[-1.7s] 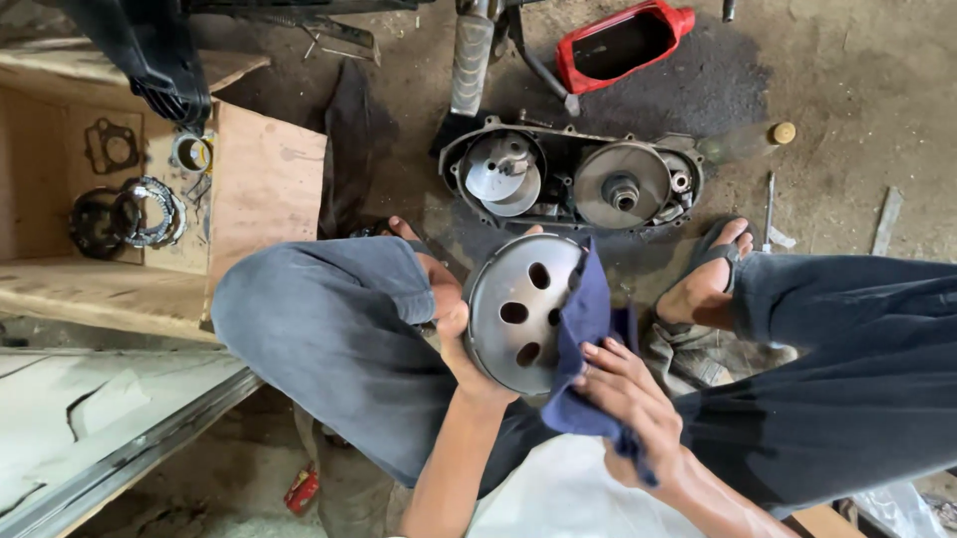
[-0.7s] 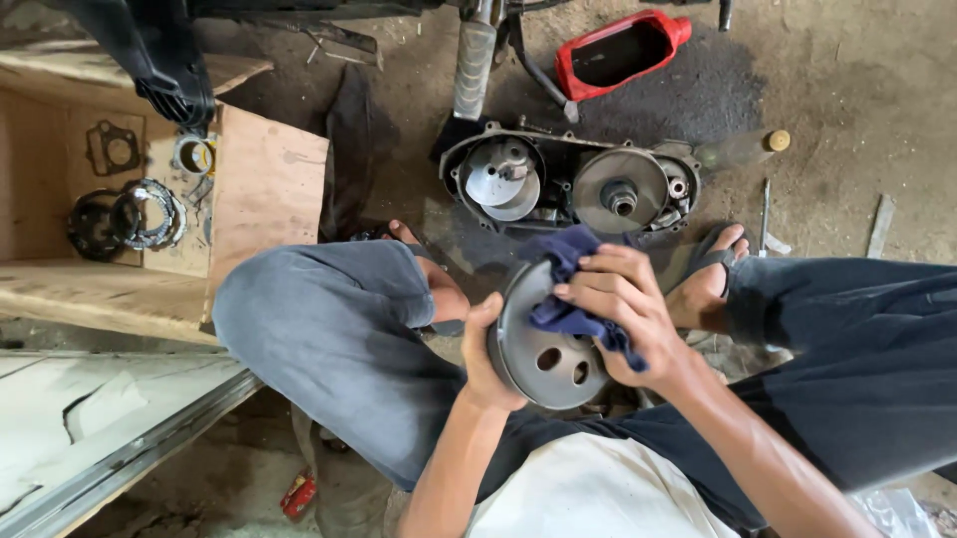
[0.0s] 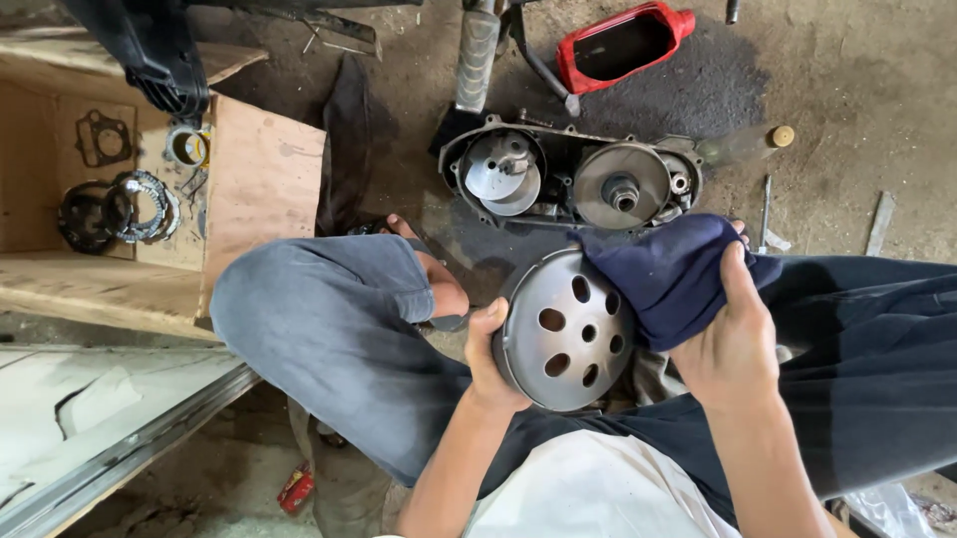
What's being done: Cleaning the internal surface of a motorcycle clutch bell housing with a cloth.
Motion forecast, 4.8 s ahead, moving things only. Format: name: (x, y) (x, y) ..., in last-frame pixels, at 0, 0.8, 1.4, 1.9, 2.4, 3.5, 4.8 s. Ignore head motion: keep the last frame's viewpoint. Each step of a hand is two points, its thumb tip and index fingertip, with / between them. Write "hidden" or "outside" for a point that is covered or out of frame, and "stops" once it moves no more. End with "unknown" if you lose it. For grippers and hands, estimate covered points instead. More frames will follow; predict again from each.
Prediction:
round metal clutch bell: (568, 329) (565, 329) (570, 327) (562, 322) (550, 323) (536, 309) (543, 322)
dark blue cloth: (676, 278) (590, 298) (602, 295) (669, 248) (580, 289) (579, 283) (596, 276)
left hand: (489, 291)/(522, 310) (494, 296)/(545, 288) (507, 285)/(556, 291) (498, 298)/(545, 286) (489, 287)/(551, 279) (493, 299)/(538, 282) (493, 283)/(542, 277)
right hand: (737, 247)/(722, 220) (606, 326)/(577, 271) (607, 317)/(593, 284) (686, 257)/(679, 241) (593, 321)/(570, 284) (575, 319)/(573, 266) (614, 293)/(595, 241)

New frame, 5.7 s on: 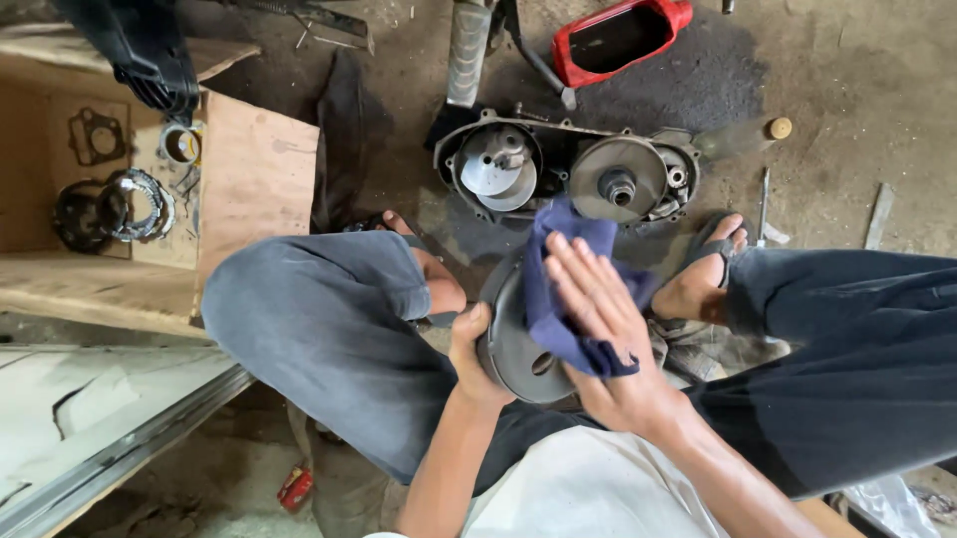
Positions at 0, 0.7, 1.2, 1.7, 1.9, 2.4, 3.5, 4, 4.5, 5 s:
round metal clutch bell: (538, 324) (538, 305) (549, 323) (531, 329) (535, 337) (549, 327) (556, 319) (558, 271) (531, 262) (528, 262)
dark blue cloth: (577, 290) (586, 322) (567, 369) (677, 340) (576, 357) (614, 316) (559, 311) (674, 236) (602, 299) (595, 327)
left hand: (478, 308)/(531, 278) (468, 318)/(509, 301) (475, 307)/(548, 255) (460, 309)/(539, 253) (460, 310)/(538, 257) (469, 305)/(547, 257) (476, 282)/(539, 270) (458, 233)/(545, 214) (438, 252)/(505, 221) (432, 253)/(497, 219)
right hand: (573, 327)/(569, 270) (519, 411)/(471, 359) (557, 452)/(514, 384) (704, 363)/(687, 318) (582, 413)/(560, 348) (589, 363)/(576, 292) (547, 387)/(508, 331) (667, 295)/(645, 180) (579, 363)/(559, 294) (585, 362)/(598, 300)

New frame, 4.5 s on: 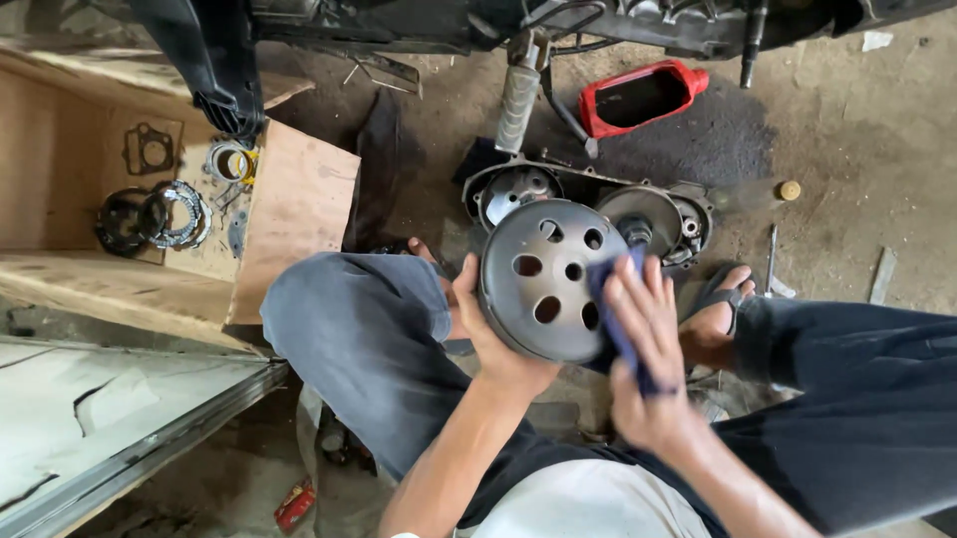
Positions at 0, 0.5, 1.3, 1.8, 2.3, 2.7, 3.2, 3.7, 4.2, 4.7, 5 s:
round metal clutch bell: (556, 279) (553, 280) (548, 282) (560, 296) (607, 324) (593, 347) (596, 360) (594, 363) (601, 356) (603, 362) (596, 352)
dark blue cloth: (625, 317) (616, 344) (579, 356) (588, 306) (660, 295) (645, 331) (627, 365) (646, 334) (612, 382) (698, 303) (605, 373)
left hand: (469, 264)/(533, 240) (464, 265)/(525, 237) (461, 263)/(515, 239) (492, 268)/(550, 229) (599, 271)/(608, 235) (603, 303)/(611, 273) (614, 306)/(614, 279) (613, 308)/(616, 278) (613, 305)/(618, 293) (616, 306)/(626, 282) (600, 309)/(608, 279)
right hand: (599, 377)/(585, 310) (604, 377)/(620, 318) (573, 390)/(557, 334) (550, 344)/(527, 276) (633, 288)/(628, 254) (659, 332)/(640, 264) (635, 416)/(600, 376) (644, 387)/(623, 364) (582, 399)/(560, 402) (732, 284)/(697, 260) (596, 412)/(566, 372)

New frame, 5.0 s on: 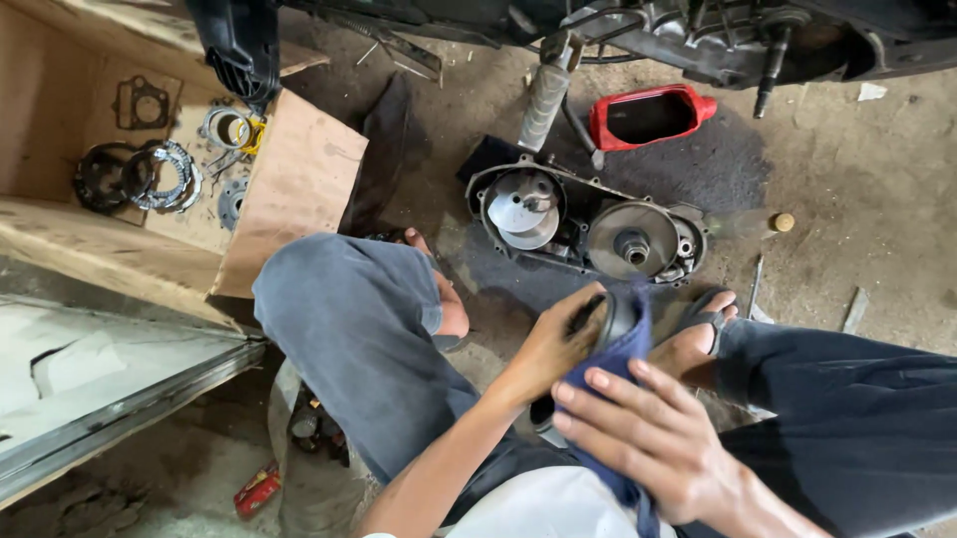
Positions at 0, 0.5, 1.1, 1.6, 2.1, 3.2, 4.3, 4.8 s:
round metal clutch bell: (592, 369) (597, 357) (649, 363) (605, 376) (599, 380) (601, 393) (597, 378) (591, 360)
dark blue cloth: (613, 392) (652, 321) (672, 277) (684, 288) (637, 373) (649, 362) (653, 365) (675, 321)
left hand: (601, 326)/(610, 298) (597, 308)/(598, 297) (607, 314)/(608, 340) (588, 298)/(590, 287) (594, 309)/(613, 329) (600, 318)/(615, 345) (593, 312)/(609, 348) (581, 301)/(582, 342)
right hand: (600, 430)/(575, 387) (650, 324)/(602, 292) (693, 254)/(654, 283) (703, 249)/(660, 227) (659, 415)/(616, 367) (635, 421)/(606, 401) (629, 420)/(593, 396) (646, 313)/(598, 288)

